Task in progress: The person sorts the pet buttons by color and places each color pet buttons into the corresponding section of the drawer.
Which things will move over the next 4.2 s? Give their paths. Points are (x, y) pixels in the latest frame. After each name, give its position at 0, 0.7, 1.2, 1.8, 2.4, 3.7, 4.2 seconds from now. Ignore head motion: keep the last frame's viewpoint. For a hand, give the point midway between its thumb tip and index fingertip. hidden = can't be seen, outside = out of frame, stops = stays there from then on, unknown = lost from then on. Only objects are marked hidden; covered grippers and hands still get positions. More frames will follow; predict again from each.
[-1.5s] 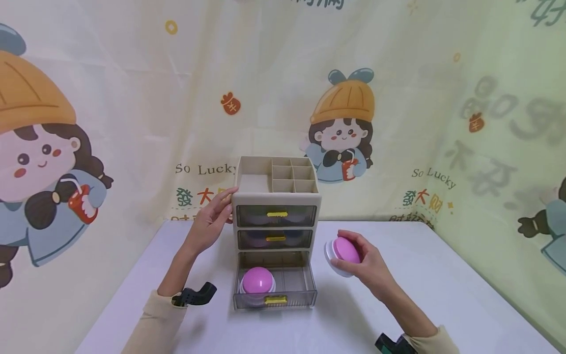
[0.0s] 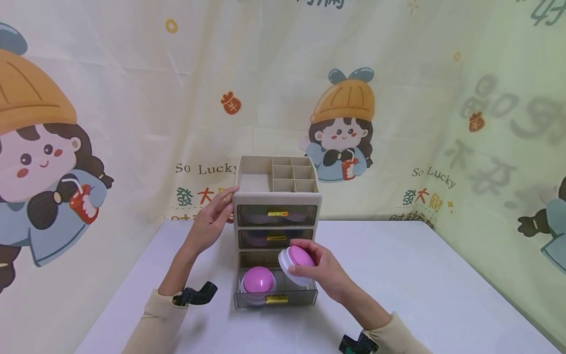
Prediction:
pink pet button: (297, 264) (292, 264) (287, 268) (285, 273) (286, 265) stops
right hand: (289, 258) (282, 264) (278, 270) (280, 275) (284, 257) (275, 292) (269, 304)

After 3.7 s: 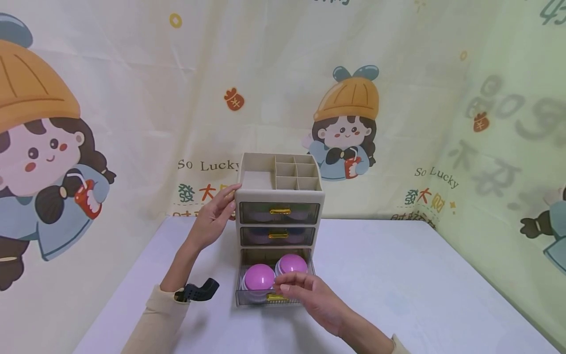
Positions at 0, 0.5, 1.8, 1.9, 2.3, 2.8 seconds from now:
translucent drawer with yellow handle: (277, 285) (277, 285) (277, 274) (278, 270) (277, 263) (276, 257)
right hand: (277, 290) (271, 302) (273, 287) (273, 283) (273, 270) (272, 260)

